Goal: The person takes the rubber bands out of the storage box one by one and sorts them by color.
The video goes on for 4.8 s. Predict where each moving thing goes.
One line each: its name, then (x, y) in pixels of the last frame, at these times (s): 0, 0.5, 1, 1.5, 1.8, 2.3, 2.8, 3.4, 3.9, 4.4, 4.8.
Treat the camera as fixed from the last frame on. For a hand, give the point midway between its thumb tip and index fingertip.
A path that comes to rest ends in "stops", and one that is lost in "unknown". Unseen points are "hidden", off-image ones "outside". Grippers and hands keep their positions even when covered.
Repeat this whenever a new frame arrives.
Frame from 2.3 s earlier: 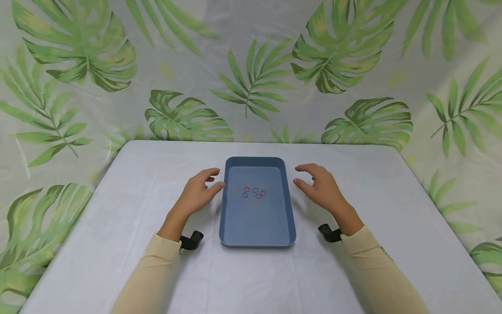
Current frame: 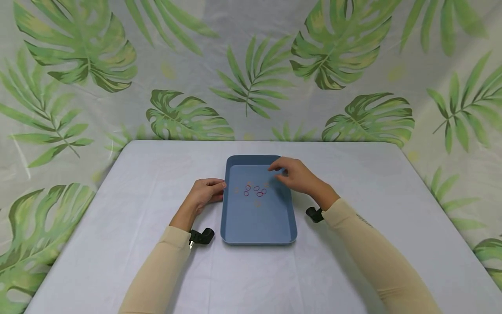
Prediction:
orange rubber band: (267, 185) (267, 185) (267, 185) (267, 185) (267, 183) (268, 183) (264, 181) (265, 168) (271, 165) (285, 159) (297, 156)
right hand: (275, 173) (270, 178) (270, 181) (270, 182) (270, 182) (271, 183) (268, 179) (268, 168) (273, 163) (286, 157) (299, 154)

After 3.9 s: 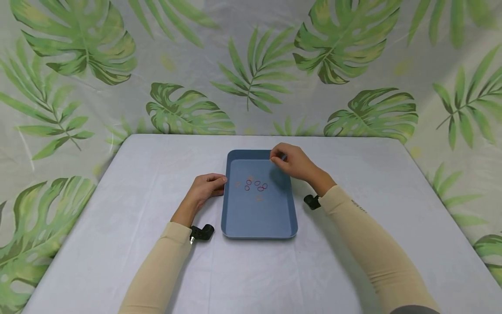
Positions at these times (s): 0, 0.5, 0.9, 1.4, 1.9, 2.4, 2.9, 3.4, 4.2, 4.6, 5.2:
orange rubber band: (272, 160) (287, 155) (299, 152) (308, 155) (314, 162) (315, 166) (312, 168) stops
right hand: (274, 159) (288, 153) (300, 150) (310, 152) (317, 159) (318, 163) (315, 165) (315, 166) (314, 164) (305, 158) (286, 160)

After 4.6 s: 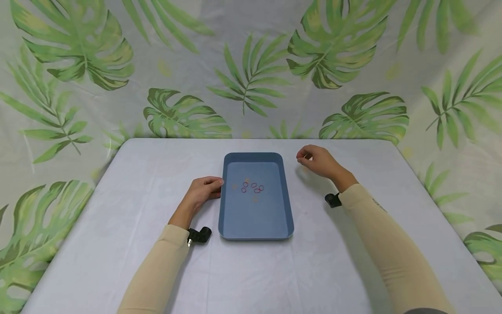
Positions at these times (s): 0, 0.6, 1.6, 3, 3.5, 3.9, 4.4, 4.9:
red rubber band: (260, 188) (260, 188) (260, 188) (260, 188) (261, 187) (260, 184) (263, 175) (282, 167)
right hand: (300, 160) (282, 162) (267, 176) (265, 186) (266, 186) (263, 180) (268, 173) (284, 165)

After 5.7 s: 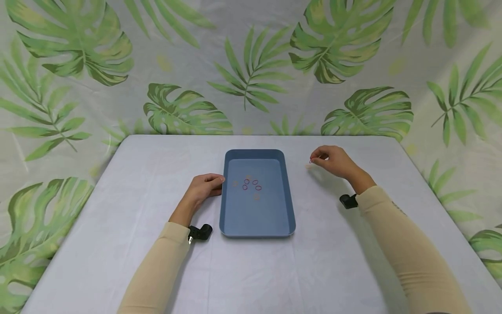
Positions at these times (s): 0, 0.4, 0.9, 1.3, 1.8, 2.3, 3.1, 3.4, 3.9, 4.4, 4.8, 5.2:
red rubber band: (311, 162) (309, 172) (310, 179) stops
right hand: (314, 160) (312, 170) (312, 177) (312, 177) (314, 178) (312, 173) (284, 171) (275, 178) (266, 189) (260, 195) stops

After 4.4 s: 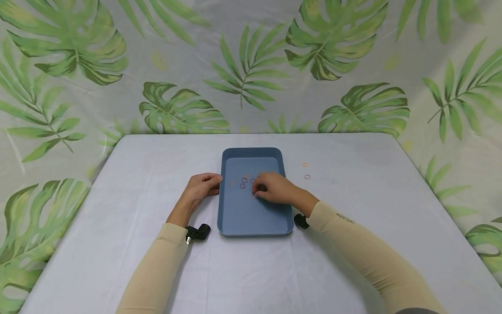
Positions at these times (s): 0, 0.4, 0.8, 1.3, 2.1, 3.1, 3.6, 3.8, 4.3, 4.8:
orange rubber band: (255, 195) (255, 195) (255, 195) (255, 194) (254, 196) (267, 172) (281, 163) (287, 160) (300, 157) (315, 158)
right hand: (258, 194) (258, 194) (258, 193) (258, 195) (258, 196) (271, 171) (284, 161) (291, 158) (303, 155) (316, 156)

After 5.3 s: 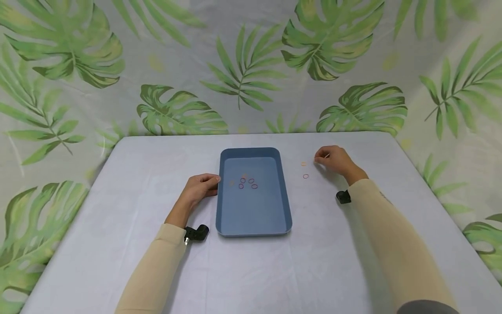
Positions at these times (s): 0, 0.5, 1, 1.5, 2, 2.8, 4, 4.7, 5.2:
right hand: (318, 160) (316, 160) (316, 161) (313, 158) (296, 153) (261, 174) (259, 184) stops

